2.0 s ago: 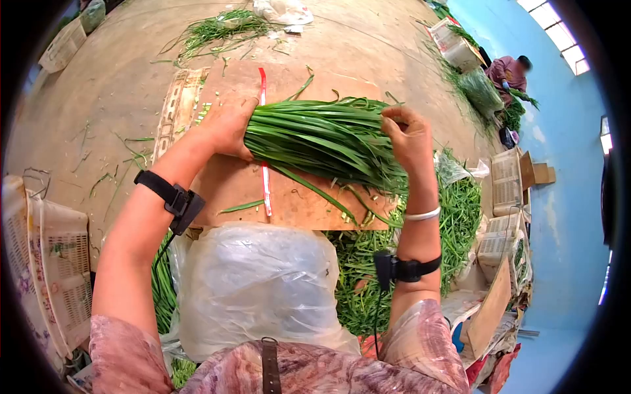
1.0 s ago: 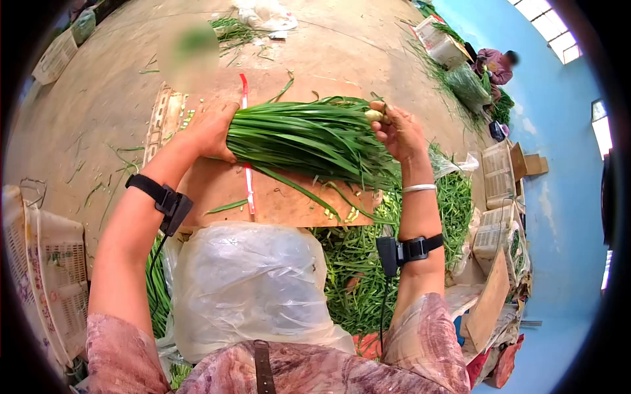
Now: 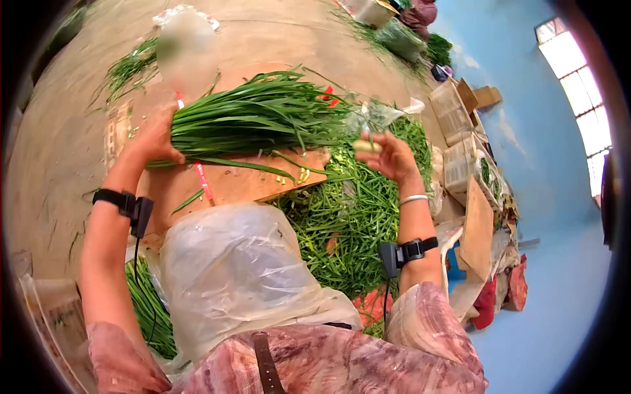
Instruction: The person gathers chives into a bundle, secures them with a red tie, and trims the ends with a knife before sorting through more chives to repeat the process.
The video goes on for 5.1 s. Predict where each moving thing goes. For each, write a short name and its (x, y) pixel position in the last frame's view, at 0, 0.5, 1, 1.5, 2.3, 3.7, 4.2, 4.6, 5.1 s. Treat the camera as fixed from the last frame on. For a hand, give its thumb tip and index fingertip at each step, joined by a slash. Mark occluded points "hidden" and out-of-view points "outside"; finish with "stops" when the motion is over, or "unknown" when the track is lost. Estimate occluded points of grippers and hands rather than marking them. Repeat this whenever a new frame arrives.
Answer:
large bundle of chives: (246, 120) (213, 132) (191, 135) (210, 136) (221, 138) (192, 131) (187, 142) (162, 158) (162, 158)
left hand: (180, 157)/(180, 104) (182, 120)/(170, 95) (159, 149)/(140, 92) (180, 161)/(162, 97) (178, 154)/(175, 119) (167, 131)/(176, 136) (93, 234)/(80, 223) (131, 277)/(112, 285) (135, 274)/(116, 276)
right hand: (382, 138)/(369, 142) (346, 153)/(347, 146) (265, 125)/(266, 95) (171, 105)/(183, 102) (189, 145)/(186, 110) (183, 139)/(181, 100) (189, 146)/(178, 95) (179, 146)/(163, 96) (173, 146)/(167, 109)

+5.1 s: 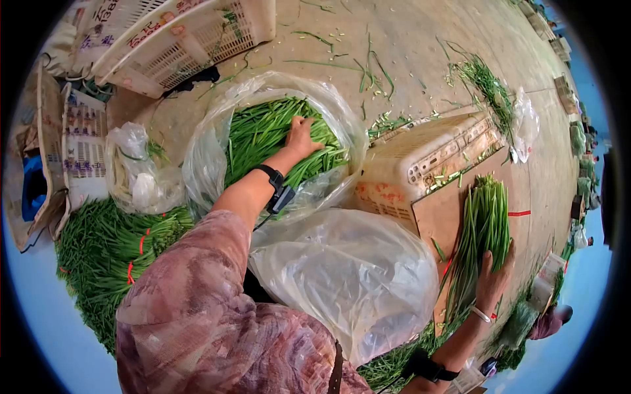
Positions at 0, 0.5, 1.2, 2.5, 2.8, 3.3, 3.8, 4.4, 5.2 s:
handful of chives: hidden hidden (292, 149) (277, 145) (263, 143) (277, 150) (283, 148) (243, 144) (295, 209)
left hand: (322, 146)/(313, 117) (321, 143)/(322, 129) (316, 137)/(312, 124) (309, 122)/(301, 108) (282, 128)/(277, 120) (301, 133)/(304, 120) (307, 132)/(309, 124) (267, 108)/(267, 103) (304, 154)/(324, 137)
right hand: (491, 249)/(515, 238) (489, 257)/(510, 244) (493, 257)/(510, 243) (485, 254)/(497, 236) (489, 259)/(500, 243) (470, 249)/(482, 230) (463, 250)/(474, 231) (392, 244)/(417, 204) (262, 207)/(279, 187)

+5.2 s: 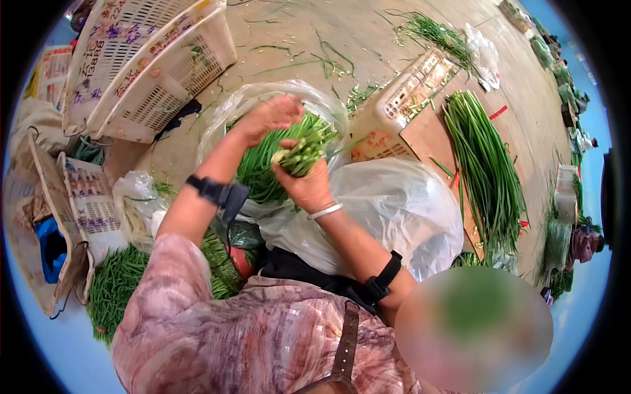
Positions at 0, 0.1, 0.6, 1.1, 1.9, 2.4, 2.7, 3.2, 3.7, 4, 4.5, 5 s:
handful of chives: (301, 156) (288, 171) (417, 248) (512, 357) (506, 305) (489, 268) (474, 250) (466, 247) (460, 246) (462, 252) (457, 258) (446, 264)
left hand: (294, 114)/(305, 103) (299, 161)/(307, 156) (294, 90)/(292, 103) unknown
right hand: (274, 163)/(282, 143) (265, 179)/(270, 158) (503, 241)/(502, 194) unknown

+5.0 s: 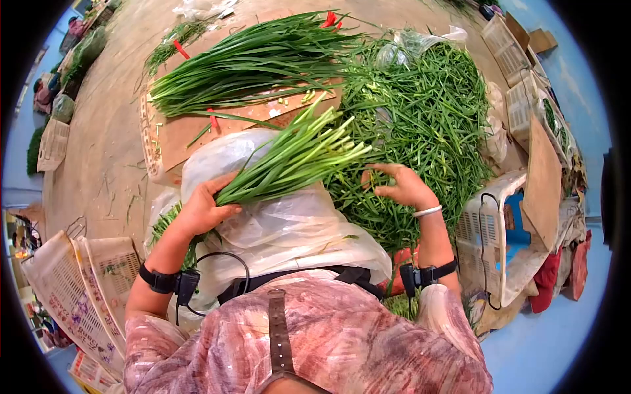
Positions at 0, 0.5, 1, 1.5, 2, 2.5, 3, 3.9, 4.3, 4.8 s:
handful of chives: (274, 169) (271, 167) (268, 149) (265, 159) (265, 162) (268, 166) (255, 183) (234, 159) (225, 165) (227, 165)
left hand: (237, 208)/(242, 173) (231, 198)/(235, 169) (233, 192)/(233, 159) (233, 194)/(238, 162) (230, 199)/(232, 166) (227, 200)/(233, 169) (208, 194)/(231, 174) (204, 188)/(205, 161) (195, 193)/(201, 173) (196, 191)/(205, 172)
right hand: (378, 184)/(372, 173) (330, 144)/(343, 130) (341, 114)/(348, 105) (432, 95)/(435, 93) (354, 132)/(350, 136) (327, 122)/(328, 121) (408, 145)/(415, 144) (323, 122)/(318, 94) (283, 119)/(268, 116) (289, 116)/(278, 102)

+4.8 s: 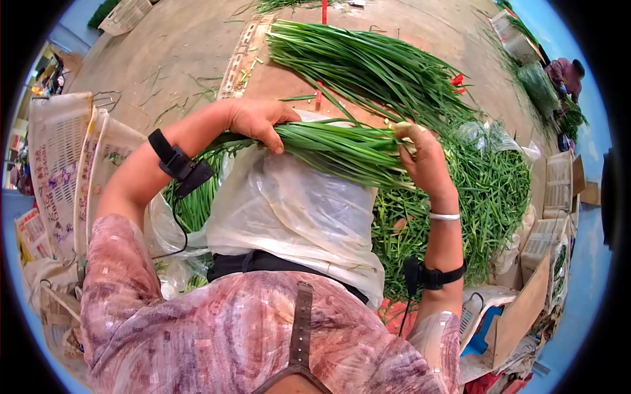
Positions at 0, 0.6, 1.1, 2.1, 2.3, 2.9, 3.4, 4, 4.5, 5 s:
red tie strip: (318, 92) (318, 92) (318, 92) (318, 92) (318, 92) (318, 92) (318, 92) (318, 92) (321, 81) (319, 79)
handful of chives: (323, 148) (290, 81) (493, 130) (400, 195) (425, 214) (387, 56) (340, 30) hidden hidden hidden
left hand: (278, 150)/(294, 139) (330, 53)/(326, 92) (429, 170)/(435, 137) (361, 225)/(352, 225) (359, 238)/(352, 238) (299, 62)/(318, 41) (309, 52)/(320, 36) (309, 66)/(327, 9) (310, 65)/(321, 23) (310, 65)/(326, 26)
right hand: (401, 146)/(402, 128) (366, 124)/(363, 100) (494, 113)/(493, 97) (453, 241)/(476, 214) (362, 253)/(379, 180) (401, 68)/(400, 53) (326, 28)/(325, 23) (327, 39)/(321, 34) (320, 17)/(328, 20) (327, 42)/(323, 37)

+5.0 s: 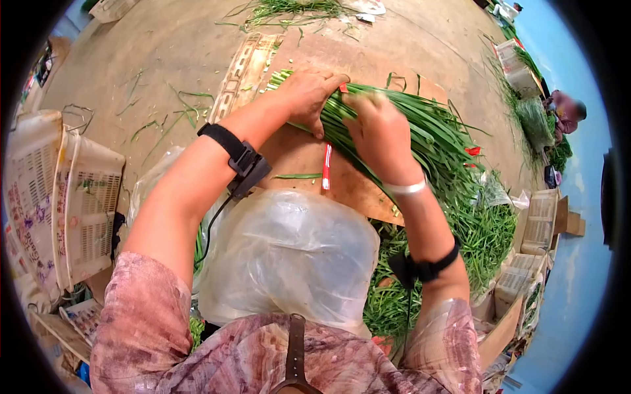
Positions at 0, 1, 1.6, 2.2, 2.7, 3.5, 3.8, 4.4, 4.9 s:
large bundle of chives: (380, 128) (378, 125) (376, 122) (377, 125) (376, 121) (376, 118) (375, 119) (374, 122) (373, 117)
red tie strip: (328, 153) (339, 112) (346, 110) (344, 114) (344, 114) (340, 110) (340, 115) (339, 120) (337, 115)
left hand: (318, 127)/(346, 77) (318, 124)/(346, 76) (327, 125)/(342, 86) (344, 103)/(352, 98) (343, 95)/(343, 97) (344, 89)/(338, 94) (342, 82)/(338, 86) stops
right hand: (350, 117)/(346, 108) (343, 103)/(343, 102) (351, 91)/(353, 92) (349, 86)/(350, 84) (351, 101)/(355, 88) (338, 108)/(343, 93) (343, 98)/(341, 88) (339, 101)/(347, 96) (336, 106)/(343, 91)

